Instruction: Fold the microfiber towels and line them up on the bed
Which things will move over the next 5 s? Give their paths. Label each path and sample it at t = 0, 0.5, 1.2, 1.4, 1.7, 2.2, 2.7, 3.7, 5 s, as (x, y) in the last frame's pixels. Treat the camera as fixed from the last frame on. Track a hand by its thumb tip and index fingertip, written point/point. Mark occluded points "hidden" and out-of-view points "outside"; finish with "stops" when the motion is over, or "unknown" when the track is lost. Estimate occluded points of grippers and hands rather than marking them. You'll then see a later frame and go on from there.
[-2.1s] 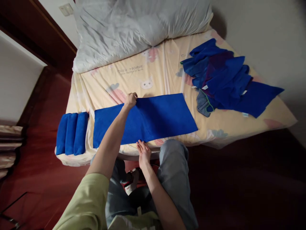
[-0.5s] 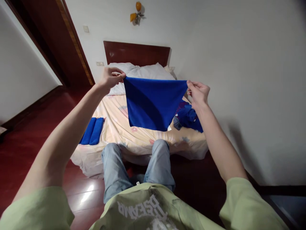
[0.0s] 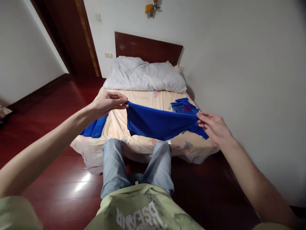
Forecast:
blue microfiber towel: (160, 121) (146, 116) (140, 129) stops
left hand: (128, 99)/(125, 100) (132, 89)/(129, 90) (125, 136)/(126, 135) (124, 137)/(124, 136) (123, 137)/(124, 136) (119, 140)/(121, 140) (122, 139)/(120, 140) (154, 143)/(154, 143) (140, 122)/(138, 118)
right hand: (195, 114)/(198, 115) (174, 98)/(177, 99) (152, 142)/(152, 140) (153, 142)/(152, 141) (153, 144)/(153, 142) (154, 146)/(154, 145) (153, 143)/(153, 141) unknown

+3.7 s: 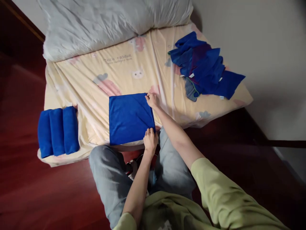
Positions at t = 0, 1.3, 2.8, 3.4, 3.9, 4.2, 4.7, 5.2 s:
left hand: (155, 132)/(155, 132) (126, 107)/(121, 101) (122, 136)/(122, 125) (116, 143)/(121, 136) (113, 140)/(118, 135) (112, 138)/(117, 134) (111, 132)/(112, 130) (114, 133)/(114, 129)

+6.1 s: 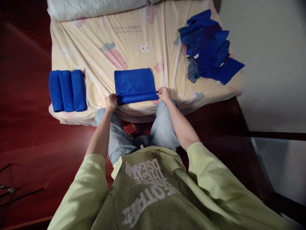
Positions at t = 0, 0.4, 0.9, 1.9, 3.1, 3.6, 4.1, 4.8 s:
blue microfiber towel: (136, 86) (136, 87) (136, 86) (135, 86) (135, 92) stops
left hand: (117, 99)/(118, 96) (120, 99)/(117, 96) (119, 105)/(117, 99) (120, 106)/(123, 96) (114, 99)/(114, 97) (115, 101)/(116, 99) stops
right hand: (156, 94)/(156, 92) (155, 94)/(155, 91) (156, 100)/(156, 94) (154, 101)/(149, 93) (155, 93)/(154, 93) (154, 96)/(154, 95) (154, 98)/(149, 93) (154, 97)/(150, 93)

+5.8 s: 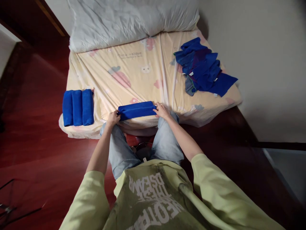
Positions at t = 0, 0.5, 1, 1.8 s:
blue microfiber towel: (137, 111) (136, 111) (137, 109) (136, 103)
left hand: (120, 115)/(121, 112) (123, 117)/(124, 111) (121, 116)/(123, 108) (119, 103)/(118, 100)
right hand: (154, 110)/(154, 105) (155, 113)/(150, 108) (155, 111)/(151, 105) (151, 101)/(153, 98)

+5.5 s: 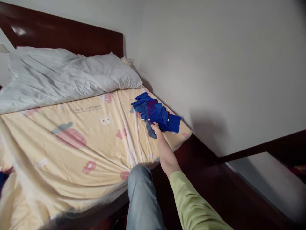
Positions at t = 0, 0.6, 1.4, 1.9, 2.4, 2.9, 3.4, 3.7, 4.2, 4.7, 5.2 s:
blue microfiber towel: (159, 116) (111, 170) (101, 180) (94, 210) (88, 211) (96, 202) (105, 219) outside (85, 194) hidden hidden
right hand: (149, 124)/(149, 121) outside (113, 175)/(110, 174) outside (115, 188)/(105, 189) (162, 149)/(156, 145) (176, 144)/(175, 143) (195, 127)/(191, 123) unknown

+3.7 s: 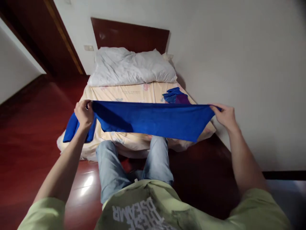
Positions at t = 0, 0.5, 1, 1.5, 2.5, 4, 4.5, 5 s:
blue microfiber towel: (152, 119) (143, 113) (142, 117) (143, 125) (136, 98) (139, 127) (138, 125) (137, 123)
left hand: (92, 103)/(92, 103) (72, 91)/(75, 90) (67, 93)/(68, 94) (64, 115)/(64, 114) (77, 99)/(78, 97) (107, 117)/(107, 115) (109, 111)/(105, 110) (111, 116)/(109, 111)

